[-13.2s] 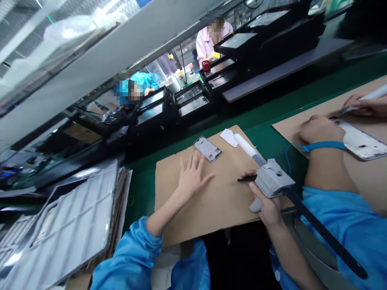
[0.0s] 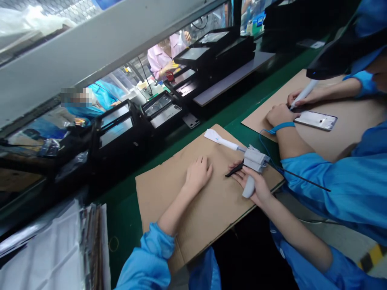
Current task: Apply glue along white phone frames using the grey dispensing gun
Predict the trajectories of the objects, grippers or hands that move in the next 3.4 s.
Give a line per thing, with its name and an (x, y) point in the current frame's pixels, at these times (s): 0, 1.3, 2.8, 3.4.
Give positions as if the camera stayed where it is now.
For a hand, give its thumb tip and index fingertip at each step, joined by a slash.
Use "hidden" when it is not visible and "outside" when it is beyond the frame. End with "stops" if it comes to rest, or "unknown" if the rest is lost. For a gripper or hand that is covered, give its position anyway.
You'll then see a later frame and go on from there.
grey glue dispensing gun: (254, 159) (252, 156) (251, 151) (291, 190)
left hand: (210, 165)/(208, 162) (206, 139)/(207, 135) (210, 136)/(212, 137) (206, 134)/(210, 134)
right hand: (241, 168)/(236, 164) (239, 166)/(236, 162) (242, 160)/(235, 158) (273, 200)/(261, 184)

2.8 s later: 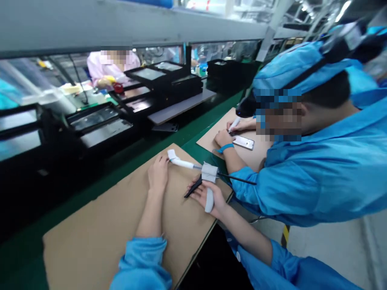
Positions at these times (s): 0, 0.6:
grey glue dispensing gun: (209, 172) (242, 204)
right hand: (202, 183)/(195, 181) (231, 219)/(220, 204)

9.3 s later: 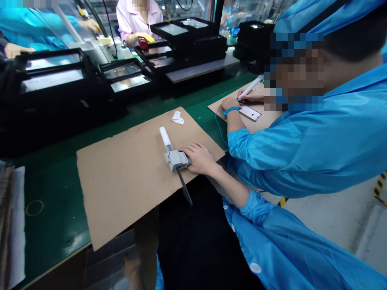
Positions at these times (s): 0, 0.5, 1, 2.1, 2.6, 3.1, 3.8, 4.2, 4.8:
grey glue dispensing gun: (176, 160) (184, 159) (191, 152) (179, 165) (175, 164) (247, 171) (240, 158) (204, 146) (267, 187)
white phone frame: hidden outside outside outside (83, 207) (166, 162) (177, 165) stops
clear plastic compartment tray: (110, 262) outside outside outside outside outside hidden hidden hidden
right hand: (189, 165)/(179, 153) (191, 167)/(188, 154) (196, 164)/(198, 152) (187, 168)/(177, 157) (187, 166)/(175, 155) (207, 103)/(216, 110) (215, 107)/(216, 111) (202, 133)/(200, 132) (218, 108)/(221, 110)

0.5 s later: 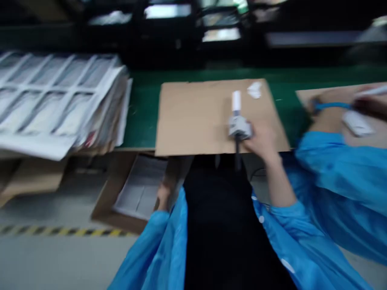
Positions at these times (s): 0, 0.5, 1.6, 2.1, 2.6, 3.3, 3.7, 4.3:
grey glue dispensing gun: (239, 126) (248, 125) (235, 128) (231, 125) (300, 174) (294, 159) (268, 123) (308, 202)
white phone frame: (73, 114) (73, 114) (68, 114) (156, 118) (222, 120) (231, 127) stops
clear plastic compartment tray: (143, 183) (134, 197) (144, 184) (144, 184) (144, 184) hidden hidden hidden
right hand: (242, 137)/(244, 124) (246, 138)/(254, 128) (241, 135)/(238, 119) (240, 134)/(235, 118) (301, 77)/(308, 91) (307, 87)/(302, 93) (277, 108)/(274, 107) (307, 92)/(309, 96)

